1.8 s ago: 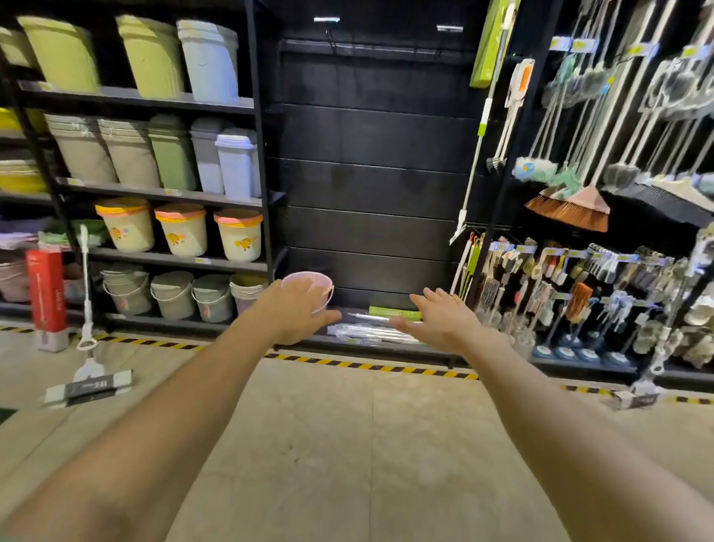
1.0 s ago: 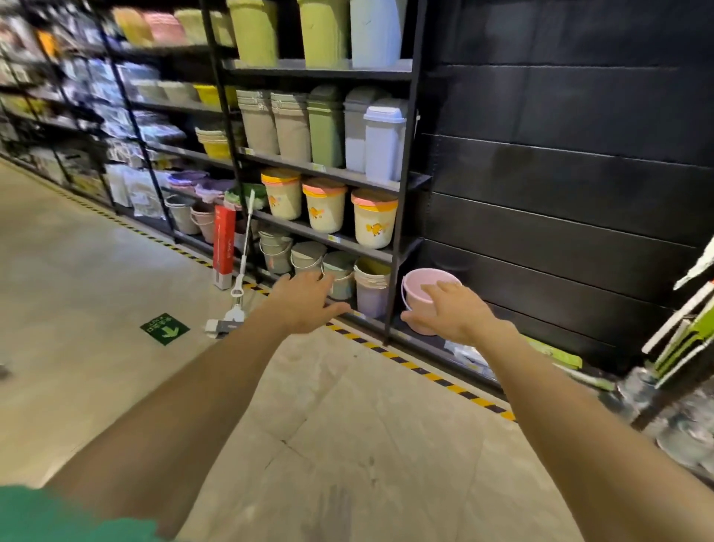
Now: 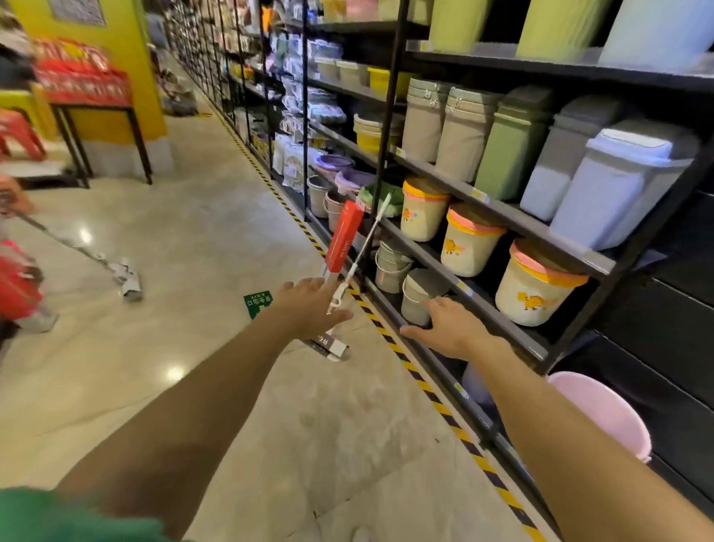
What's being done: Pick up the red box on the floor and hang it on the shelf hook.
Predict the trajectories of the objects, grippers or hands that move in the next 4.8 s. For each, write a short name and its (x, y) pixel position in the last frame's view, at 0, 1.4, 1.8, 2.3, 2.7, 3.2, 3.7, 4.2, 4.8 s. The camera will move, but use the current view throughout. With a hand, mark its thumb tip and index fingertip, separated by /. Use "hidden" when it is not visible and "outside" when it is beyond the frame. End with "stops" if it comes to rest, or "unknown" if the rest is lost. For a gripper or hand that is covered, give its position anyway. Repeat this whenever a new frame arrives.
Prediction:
left hand: (350, 311)/(337, 277) (300, 201)/(289, 194) (290, 187)/(281, 183) (282, 168)/(273, 164) (291, 163)/(286, 160) (300, 158)/(301, 159) (318, 159)/(321, 160) (338, 171)/(342, 173) (351, 199)/(353, 201)
right hand: (399, 326)/(422, 298) (325, 209)/(335, 207) (307, 196)/(317, 195) (299, 174)/(307, 175) (303, 172)/(313, 172) (308, 160)/(320, 171) (326, 165)/(335, 172) (343, 177)/(353, 188) (351, 200)/(361, 215)

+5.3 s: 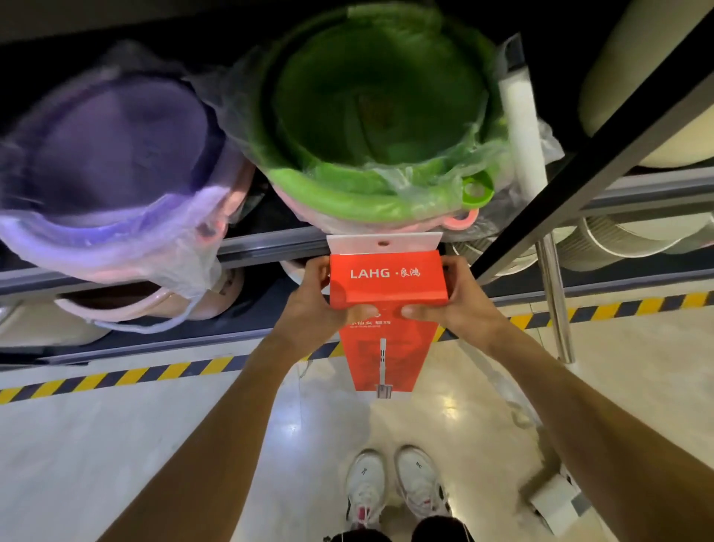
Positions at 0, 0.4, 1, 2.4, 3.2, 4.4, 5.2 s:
tall red mop box: (386, 326) (391, 345) (573, 287) hidden hidden hidden hidden
left hand: (378, 312)/(343, 264) (388, 368)/(348, 299) unknown
right hand: (403, 317)/(427, 269) (413, 370)/(445, 299) unknown

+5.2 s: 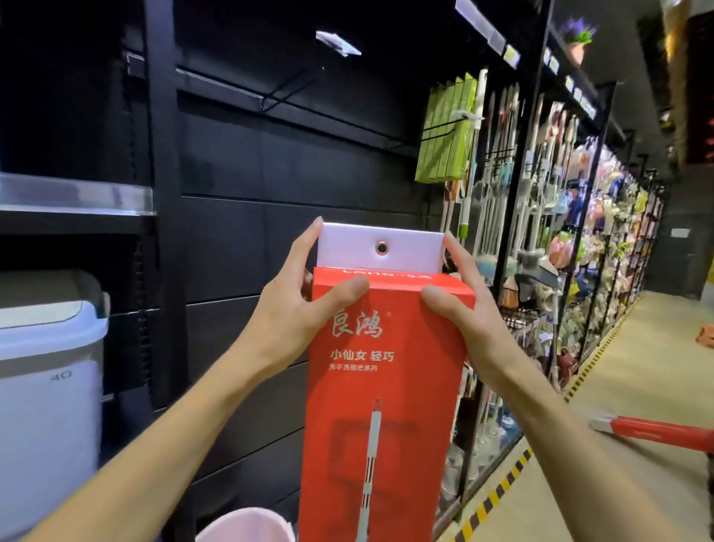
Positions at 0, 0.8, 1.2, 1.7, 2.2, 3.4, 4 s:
tall red mop box: (379, 419) (383, 264) (348, 230) (320, 191) (314, 175) (291, 184) (297, 193)
left hand: (362, 281)/(323, 213) (380, 190)/(336, 150) (355, 142)/(315, 101) (334, 107)/(300, 51) (332, 97)/(301, 37) (298, 108)/(274, 68) (293, 162)/(271, 127)
right hand: (426, 294)/(440, 230) (402, 202)/(392, 168) (375, 151)/(370, 122) (356, 115)/(354, 82) (352, 106)/(353, 68) (319, 120)/(323, 102) (309, 167)/(318, 145)

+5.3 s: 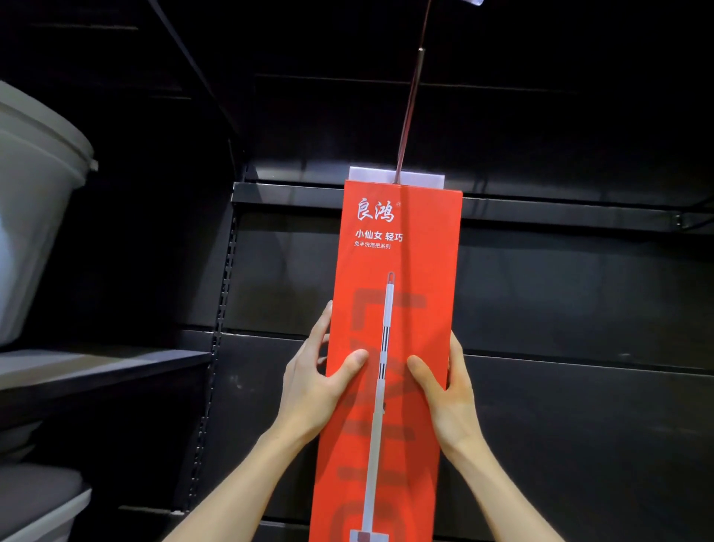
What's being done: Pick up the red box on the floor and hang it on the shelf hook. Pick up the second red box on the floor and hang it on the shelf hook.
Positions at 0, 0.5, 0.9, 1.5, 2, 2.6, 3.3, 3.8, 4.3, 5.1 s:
tall red mop box: (387, 374) (383, 371) (382, 370) (401, 373) (432, 415) (410, 461) (410, 461) hidden hidden hidden
left hand: (367, 350)/(334, 298) (365, 348)/(336, 301) (362, 346)/(337, 304) (369, 351)/(339, 311) (351, 517)/(328, 462) outside unknown
right hand: (408, 355)/(433, 319) (403, 353)/(422, 323) (402, 354)/(422, 323) (408, 357)/(428, 325) (404, 535)/(420, 470) outside unknown

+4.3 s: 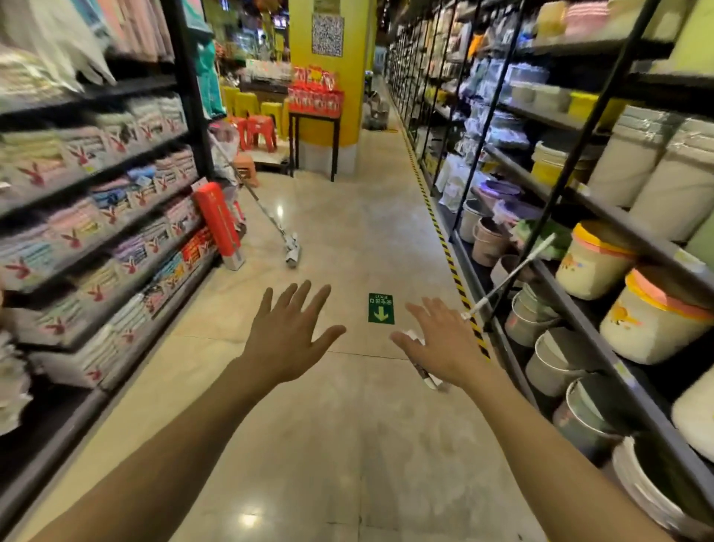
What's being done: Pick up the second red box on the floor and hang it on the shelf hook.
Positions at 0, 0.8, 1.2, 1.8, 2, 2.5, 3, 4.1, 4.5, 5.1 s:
left hand: (344, 324)/(326, 284) (254, 206)/(238, 193) (251, 163)/(233, 157) (245, 145)/(233, 147) (247, 146)/(235, 147) (248, 134)/(235, 142) (230, 137)/(215, 147) (205, 181)/(192, 183) (209, 188)/(192, 188) (223, 193)/(199, 190)
right hand: (393, 329)/(408, 299) (275, 209)/(285, 199) (262, 174)/(270, 168) (257, 151)/(263, 152) (257, 152)/(262, 151) (256, 140)/(256, 142) (240, 136)/(239, 139) (214, 177)/(208, 175) (215, 184)/(207, 177) (224, 192)/(212, 183)

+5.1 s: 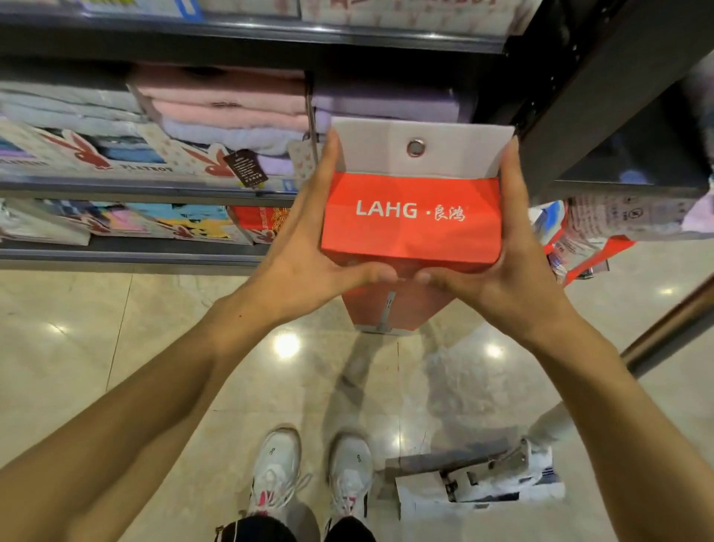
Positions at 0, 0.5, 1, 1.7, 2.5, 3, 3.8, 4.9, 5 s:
tall red mop box: (402, 251) (370, 256) hidden hidden hidden hidden hidden hidden hidden
left hand: (401, 269)/(327, 125) (331, 234)/outside unknown
right hand: (418, 270)/(504, 150) (391, 248)/outside unknown

